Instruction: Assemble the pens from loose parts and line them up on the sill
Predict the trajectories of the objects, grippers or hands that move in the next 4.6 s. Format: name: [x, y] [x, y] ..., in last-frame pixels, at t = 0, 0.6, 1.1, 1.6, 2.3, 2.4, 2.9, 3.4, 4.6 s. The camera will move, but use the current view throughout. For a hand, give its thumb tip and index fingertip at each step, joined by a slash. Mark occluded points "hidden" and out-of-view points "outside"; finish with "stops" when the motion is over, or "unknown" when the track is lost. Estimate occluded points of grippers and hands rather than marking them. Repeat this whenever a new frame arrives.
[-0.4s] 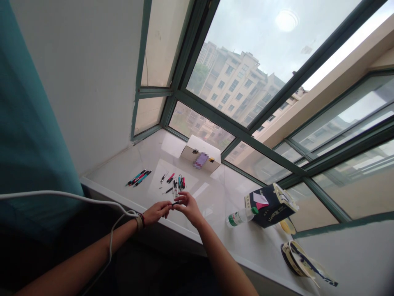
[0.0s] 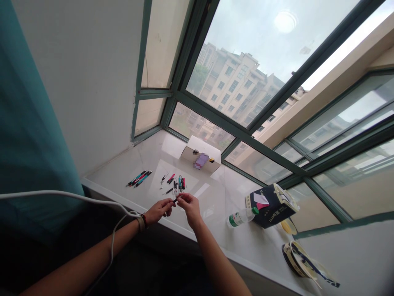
red pen barrel: [169, 206] [170, 205] [165, 196] stops
black pen grip section: [176, 199] [187, 191] [192, 190] hidden hidden hidden hidden hidden hidden
thin pen refill: hidden hidden hidden [181, 191] [175, 186] stops
left hand: [174, 203]/[175, 207] [174, 202]/[175, 207] [169, 196]/[169, 195] stops
right hand: [179, 199]/[179, 195] [193, 190]/[193, 185] [190, 190]/[190, 190] [185, 190]/[184, 191] [175, 186]/[176, 188] [174, 185]/[175, 187] [173, 184]/[174, 186] [175, 184]/[175, 186] [185, 176]/[185, 179]

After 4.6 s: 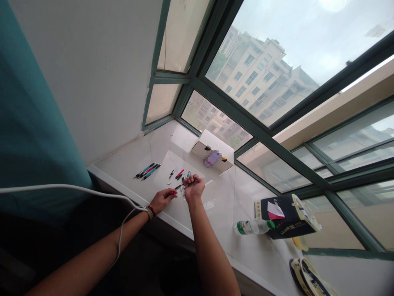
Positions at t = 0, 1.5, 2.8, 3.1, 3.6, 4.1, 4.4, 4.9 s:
red pen barrel: [172, 194] [172, 192] [176, 202] [176, 211] [180, 212] stops
thin pen refill: [183, 184] [177, 187] [181, 201] hidden hidden hidden hidden hidden
left hand: [176, 195]/[177, 193] [175, 195]/[178, 192] [178, 203]/[181, 201] [177, 213]/[179, 214] [182, 214]/[183, 213] stops
right hand: [197, 177]/[196, 180] [179, 187]/[178, 183] [183, 199]/[185, 199] [183, 212]/[182, 220] [191, 214]/[191, 212] [187, 214]/[187, 216] [185, 216]/[184, 215] [185, 216]/[183, 219]

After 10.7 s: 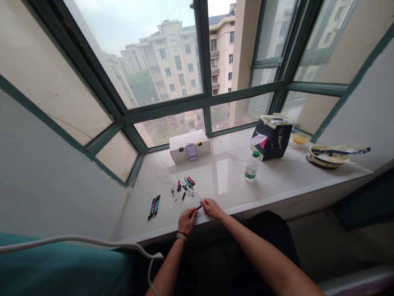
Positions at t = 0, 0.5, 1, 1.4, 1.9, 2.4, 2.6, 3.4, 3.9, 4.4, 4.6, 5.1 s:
red pen barrel: [195, 210] [196, 210] [175, 208] [174, 207] [174, 207] [175, 206] [176, 207] [179, 207] stops
black pen grip section: [199, 207] [199, 207] [169, 202] [167, 203] [167, 203] [167, 207] [168, 207] [170, 204] [172, 203] [172, 205] stops
left hand: [196, 211]/[197, 210] [197, 211]/[197, 210] [175, 206]/[175, 205] [172, 205]/[175, 203] [173, 205]/[176, 203] [175, 205]/[176, 203] [174, 205]/[176, 203] [178, 204]/[181, 204] stops
right hand: [201, 202]/[204, 209] [201, 202]/[204, 208] [201, 202]/[204, 207] [193, 197]/[193, 198] [189, 189]/[189, 189] [188, 188]/[189, 189] [189, 196]/[189, 197] [191, 210]/[191, 211] [191, 211]/[191, 211] [191, 210]/[191, 210] [191, 208]/[191, 212] [192, 206]/[191, 209]

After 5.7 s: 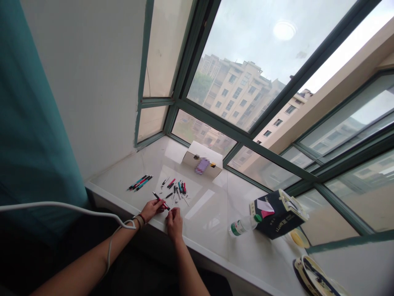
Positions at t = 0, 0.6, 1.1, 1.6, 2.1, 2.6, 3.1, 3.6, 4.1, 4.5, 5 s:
red pen barrel: [163, 203] [162, 203] [163, 204] [163, 204] [163, 204] [163, 203] [163, 203] [163, 203] [151, 188] [146, 183] [151, 182]
black pen grip section: [156, 197] [157, 196] [157, 197] [157, 196] [157, 196] [157, 195] [158, 196] [157, 195] [155, 180] [151, 179] [155, 180]
left hand: [165, 201]/[165, 203] [165, 201]/[165, 203] [165, 201]/[165, 204] [165, 201]/[165, 204] [165, 201]/[165, 204] [165, 201]/[165, 204] [165, 201]/[165, 204] [165, 201]/[165, 204] [156, 188]/[150, 192] [147, 184]/[143, 184] [151, 185]/[149, 184]
right hand: [171, 212]/[170, 212] [171, 212]/[170, 211] [170, 214]/[170, 212] [172, 213]/[170, 212] [172, 212]/[169, 215] [172, 212]/[168, 216] [172, 212]/[168, 217] [172, 212]/[168, 215] [193, 217]/[191, 216] stops

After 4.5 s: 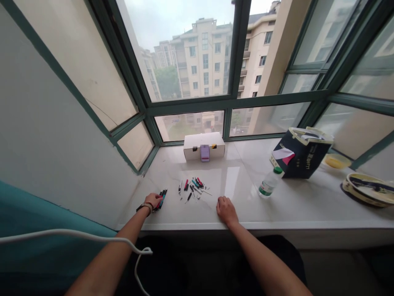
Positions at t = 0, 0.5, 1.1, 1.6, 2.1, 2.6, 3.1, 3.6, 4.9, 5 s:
white pen barrel: [180, 187] [180, 187] [180, 187] [180, 187] [180, 185] [180, 183] [186, 197] [189, 197] [189, 200] [189, 201]
left hand: [164, 198]/[162, 201] [169, 197]/[167, 198] [173, 194]/[172, 194] [180, 187]/[178, 188] [183, 187]/[179, 187] [182, 185]/[180, 187] [186, 202]/[186, 201] [187, 202]/[187, 199] [188, 210]/[190, 200] [188, 210]/[191, 200]
right hand: [219, 203]/[218, 203] [217, 203]/[218, 203] [217, 202]/[218, 203] [217, 201]/[218, 202] [217, 202]/[218, 202] [218, 203]/[218, 202] [218, 203]/[218, 203] [218, 202]/[218, 203] [210, 195]/[207, 193] [210, 195]/[207, 194]

